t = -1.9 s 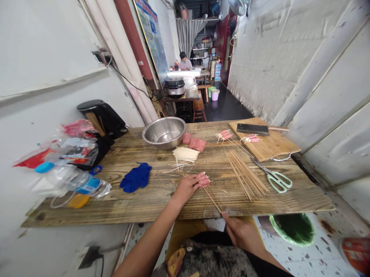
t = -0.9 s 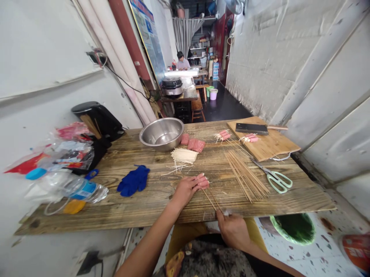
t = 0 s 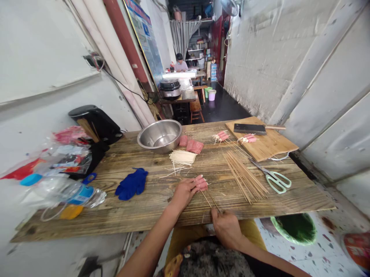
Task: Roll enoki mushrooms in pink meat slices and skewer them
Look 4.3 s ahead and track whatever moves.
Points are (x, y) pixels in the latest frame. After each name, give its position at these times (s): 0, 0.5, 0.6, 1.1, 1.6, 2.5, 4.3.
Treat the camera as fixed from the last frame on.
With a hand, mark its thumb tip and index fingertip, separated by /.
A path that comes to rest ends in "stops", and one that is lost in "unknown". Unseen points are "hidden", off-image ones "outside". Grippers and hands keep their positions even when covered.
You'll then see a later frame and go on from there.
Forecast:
skewered pink meat and enoki rolls: (201, 183) (201, 183) (201, 183) (201, 183) (201, 183) (196, 178) (227, 135)
bamboo skewer: (207, 201) (206, 199) (206, 199) (205, 197) (203, 193) (203, 197) hidden
left hand: (200, 188)/(202, 182) (200, 188)/(203, 182) (200, 188)/(204, 183) (199, 188)/(202, 183) (198, 189)/(201, 182) (186, 175)/(193, 173) (188, 190)/(190, 183)
right hand: (219, 216)/(213, 211) (216, 215)/(211, 210) (216, 214)/(211, 211) (213, 210)/(209, 209) (212, 203)/(209, 198) (212, 210)/(213, 212) (241, 155)/(243, 160)

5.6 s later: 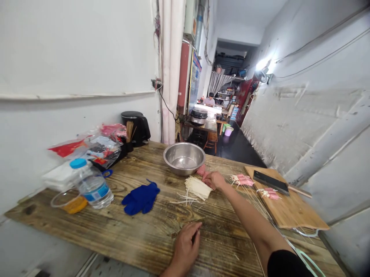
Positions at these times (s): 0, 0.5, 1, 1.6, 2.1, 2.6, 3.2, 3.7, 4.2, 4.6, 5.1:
pink meat slice: (209, 181) (210, 181) (211, 177) (210, 236) stops
small bunch of enoki mushrooms: hidden hidden hidden hidden (198, 191) (197, 189) (199, 190) (199, 186) (197, 185) (197, 184) (201, 187)
left hand: (198, 231)/(203, 224) (198, 231)/(203, 225) (198, 231)/(204, 225) (194, 227)/(199, 219) (196, 230)/(202, 221) (195, 230)/(202, 221) (196, 228)/(202, 220) (200, 201)/(205, 192) (201, 200)/(205, 193) (203, 189)/(207, 182) (202, 194)/(202, 195)
right hand: (205, 179)/(206, 182) (209, 174)/(211, 179) (214, 163)/(218, 169) (215, 222)/(212, 226) (207, 196)/(206, 196) (207, 194)/(206, 194) (208, 190)/(208, 193) (208, 189)/(208, 193) (207, 189)/(207, 189) (209, 190)/(204, 185) (212, 184)/(210, 181)

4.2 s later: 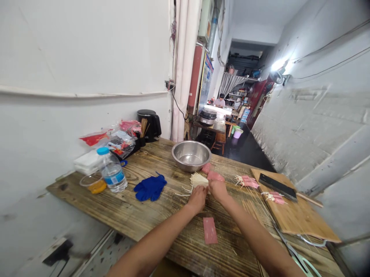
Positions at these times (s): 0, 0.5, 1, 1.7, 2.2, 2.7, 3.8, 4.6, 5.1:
small bunch of enoki mushrooms: (201, 182) (201, 180) (204, 183) (210, 187) (206, 192) (188, 177) (206, 203) (209, 217) (208, 232)
left hand: (204, 196)/(208, 190) (206, 185)/(211, 179) (206, 190)/(205, 191) (218, 185)/(220, 185) (211, 181)/(212, 184) (194, 172)/(191, 175) (214, 210)/(203, 213) (211, 215)/(210, 222) (214, 232)/(211, 235)
right hand: (211, 186)/(211, 187) (212, 187)/(208, 182) (215, 181)/(214, 178) (219, 184)/(216, 184) (211, 201)/(208, 193) unknown

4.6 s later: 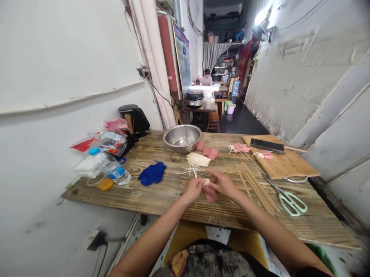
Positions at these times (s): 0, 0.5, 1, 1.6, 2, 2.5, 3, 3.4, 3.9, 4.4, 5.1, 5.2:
small bunch of enoki mushrooms: (206, 182) (207, 193) (209, 194) (210, 194) (210, 194) (203, 194) hidden hidden hidden hidden hidden hidden
left hand: (207, 181)/(208, 186) (211, 192)/(210, 195) (210, 197)/(213, 198) (211, 203)/(213, 200) (211, 200)/(214, 197) (208, 194)/(208, 193) (209, 203)/(215, 198) (208, 202)/(215, 198) (210, 199)/(212, 198) (210, 199)/(211, 198) (210, 196)/(211, 199) (210, 196)/(211, 199)
right hand: (205, 184)/(204, 179) (211, 194)/(207, 197) (213, 196)/(210, 198) (215, 201)/(215, 201) (211, 195)/(212, 198) (211, 194)/(211, 195) (210, 195)/(209, 196) (212, 195)/(211, 197) (211, 198)/(212, 199) (210, 198)/(212, 201) (209, 196)/(210, 199) (209, 196)/(211, 197)

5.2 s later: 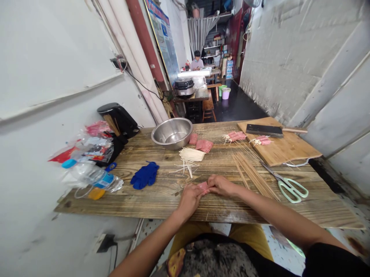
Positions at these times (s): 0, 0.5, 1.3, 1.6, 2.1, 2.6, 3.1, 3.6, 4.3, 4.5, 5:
left hand: (206, 192)/(207, 194) (204, 191)/(206, 194) (204, 191)/(207, 192) (204, 190)/(206, 192) (202, 190)/(204, 188) (202, 191)/(205, 190) (202, 189)/(205, 187) (202, 191)/(206, 187) (201, 188)/(203, 186) (200, 186)/(202, 186) (200, 183)/(200, 183)
right hand: (206, 192)/(208, 193) (202, 192)/(206, 192) (204, 192)/(203, 191) (203, 190)/(206, 190) (201, 191)/(207, 191) (204, 190)/(204, 188) (201, 188)/(205, 188) (200, 188)/(203, 188) (200, 187)/(204, 186) (200, 185)/(203, 184) (199, 183)/(205, 183)

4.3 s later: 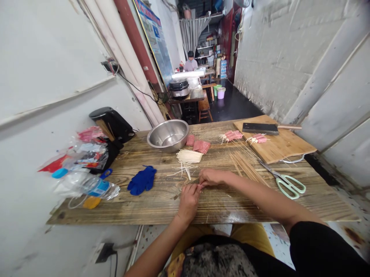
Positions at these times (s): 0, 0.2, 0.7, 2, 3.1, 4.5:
bamboo skewer: hidden hidden hidden hidden (218, 191) (211, 196)

